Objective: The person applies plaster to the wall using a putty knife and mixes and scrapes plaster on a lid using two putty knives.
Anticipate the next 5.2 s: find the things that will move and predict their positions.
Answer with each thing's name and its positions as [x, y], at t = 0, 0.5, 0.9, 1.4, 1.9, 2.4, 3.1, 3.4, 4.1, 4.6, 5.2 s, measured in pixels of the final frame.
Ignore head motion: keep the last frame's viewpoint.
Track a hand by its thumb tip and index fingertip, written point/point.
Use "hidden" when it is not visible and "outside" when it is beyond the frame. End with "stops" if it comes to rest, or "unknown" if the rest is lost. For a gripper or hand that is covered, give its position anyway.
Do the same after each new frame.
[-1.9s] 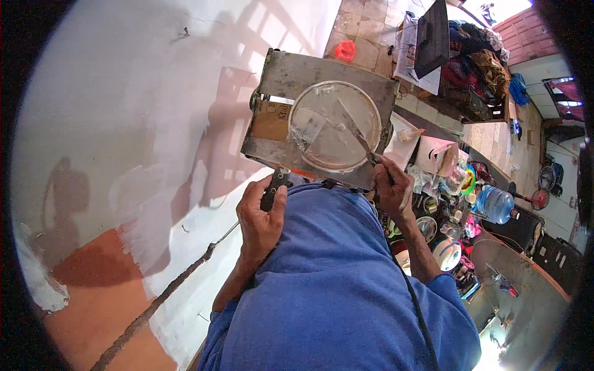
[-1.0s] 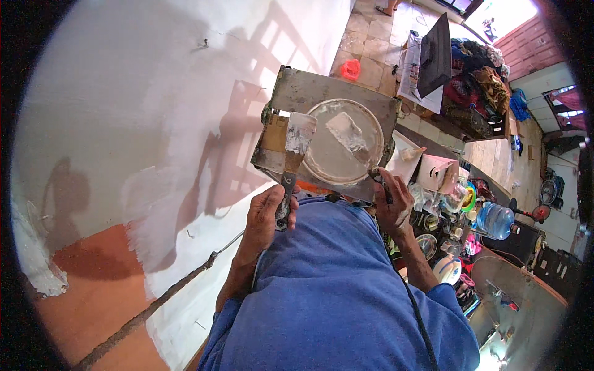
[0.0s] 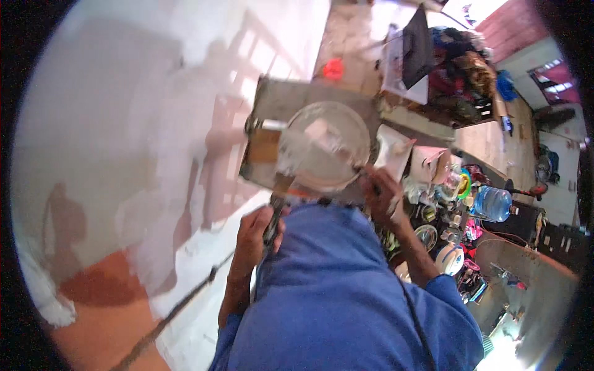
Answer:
putty knife with dark handle: [282, 185] [276, 171] [268, 174] [123, 256] [79, 299] [96, 298] [44, 290] hidden hidden hidden hidden
putty knife with rusty blade: [351, 160] [361, 161] hidden hidden hidden [311, 226] stops
left hand: [266, 206]/[283, 213] [275, 194]/[288, 194] [288, 190]/[293, 172] [135, 336]/[132, 330] [116, 348]/[111, 350] [116, 335]/[114, 341] [115, 341]/[112, 349] [116, 344]/[115, 354] stops
right hand: [366, 182]/[366, 170] [361, 184]/[367, 169] [301, 195]/[297, 188] [157, 239]/[123, 243] [110, 279]/[87, 306] [113, 269]/[97, 298] unknown

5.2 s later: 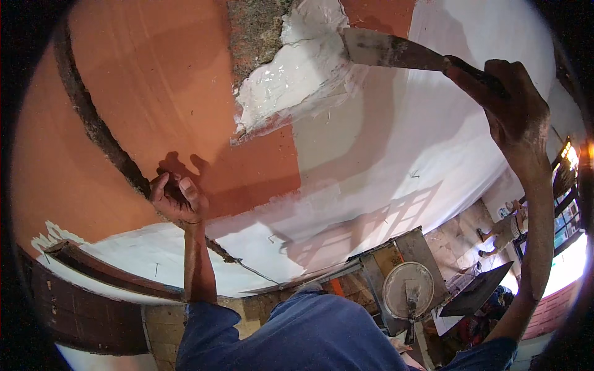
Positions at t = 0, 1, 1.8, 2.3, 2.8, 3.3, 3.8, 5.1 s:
putty knife with dark handle: [427, 59] [404, 117] [354, 146] [292, 169] [291, 183] [287, 186] [296, 204] [453, 245]
left hand: [184, 179]/[162, 173] [184, 176]/[166, 166] [168, 177]/[163, 167] [184, 179]/[163, 172] [183, 184]/[163, 174] [181, 182]/[160, 174] [178, 181]/[160, 173] [239, 182]/[229, 176]
right hand: [484, 94]/[454, 72] [457, 142]/[427, 119] [398, 169]/[372, 153] [307, 197]/[302, 182] [301, 206]/[297, 192] [300, 219]/[294, 199] [314, 240]/[306, 212] [448, 269]/[450, 265]

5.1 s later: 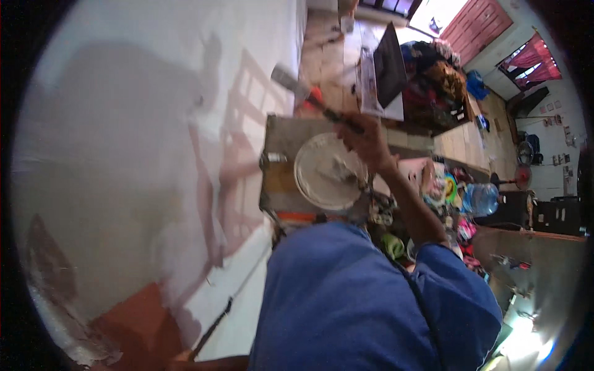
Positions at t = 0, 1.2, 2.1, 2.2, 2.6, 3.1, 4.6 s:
putty knife with dark handle: [314, 100] [372, 182] [345, 175] [349, 176] [358, 189] [354, 200] [346, 203]
putty knife with rusty blade: [357, 181] [357, 181] [328, 178] [331, 175] [340, 192] [319, 174] [317, 190]
left hand: [150, 312]/[145, 313] [350, 212]/[337, 216] [332, 190]/[335, 197] [332, 189]/[335, 197] [331, 193]/[333, 201] [321, 199]/[321, 208] [308, 211]/[313, 224]
right hand: [338, 125]/[336, 118] [373, 207]/[383, 199] [345, 209]/[348, 205] [348, 206]/[350, 204] [361, 215]/[364, 204] [367, 222]/[366, 211] [358, 221]/[357, 213]

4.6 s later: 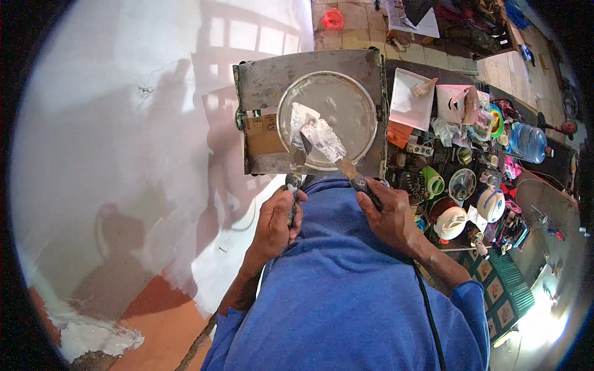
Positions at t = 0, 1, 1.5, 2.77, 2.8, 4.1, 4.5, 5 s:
putty knife with dark handle: [345, 167] [364, 163] [357, 165] [381, 158] [382, 158] [348, 121] [341, 121] [359, 127]
putty knife with rusty blade: [297, 160] [289, 163] [292, 162] [255, 111] [259, 108] [264, 105] [266, 108] [263, 120]
left hand: [289, 188]/[303, 198] [289, 191]/[286, 191] [288, 190]/[290, 185] [269, 134]/[269, 129] [271, 132]/[272, 128] [278, 131]/[279, 125] [281, 134]/[282, 133] [277, 141]/[280, 141]
right hand: [360, 193]/[362, 178] [377, 193]/[379, 178] [371, 191]/[373, 173] [396, 179]/[400, 160] [397, 178]/[400, 158] [369, 139]/[371, 120] [361, 140]/[362, 120] [378, 146]/[379, 125]

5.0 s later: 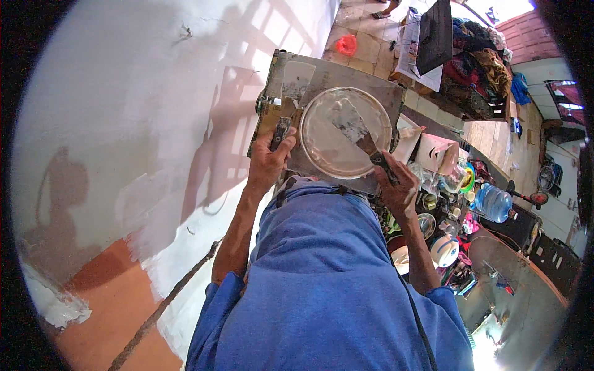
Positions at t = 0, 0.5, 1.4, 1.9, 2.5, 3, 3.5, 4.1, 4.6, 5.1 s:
putty knife with dark handle: [368, 146] [372, 152] [87, 244] hidden hidden hidden hidden hidden hidden hidden
putty knife with rusty blade: [288, 109] [294, 141] [102, 308] hidden hidden hidden hidden [82, 352] [90, 344] [86, 344]
left hand: [293, 134]/[294, 135] [288, 165]/[290, 170] [131, 346]/[134, 322] unknown
right hand: [379, 166]/[385, 149] [383, 175]/[392, 160] [105, 225]/[76, 220] unknown

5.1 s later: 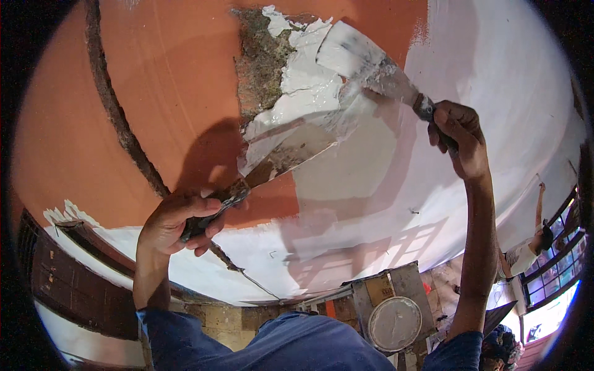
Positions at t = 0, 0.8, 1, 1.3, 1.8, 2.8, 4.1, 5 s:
putty knife with dark handle: [407, 93] [406, 214] [421, 244] [424, 285] [439, 303] [423, 299] [392, 68] [368, 81]
putty knife with rusty blade: [258, 174] [375, 211] [397, 228] [411, 248] [427, 267] [420, 264] [343, 261] [342, 265]
left hand: [211, 196]/[236, 203] [350, 228]/[360, 238] [375, 241]/[380, 251] [396, 258]/[395, 264] [412, 273]/[413, 283] [407, 277]/[405, 281] [328, 273]/[334, 279] [328, 276]/[335, 282]
right hand: [438, 112]/[430, 122] [422, 237]/[412, 244] [432, 264]/[422, 272] [431, 303]/[420, 313] [431, 321]/[449, 310] [422, 322]/[434, 307] [425, 92]/[421, 83] [395, 120]/[392, 90]

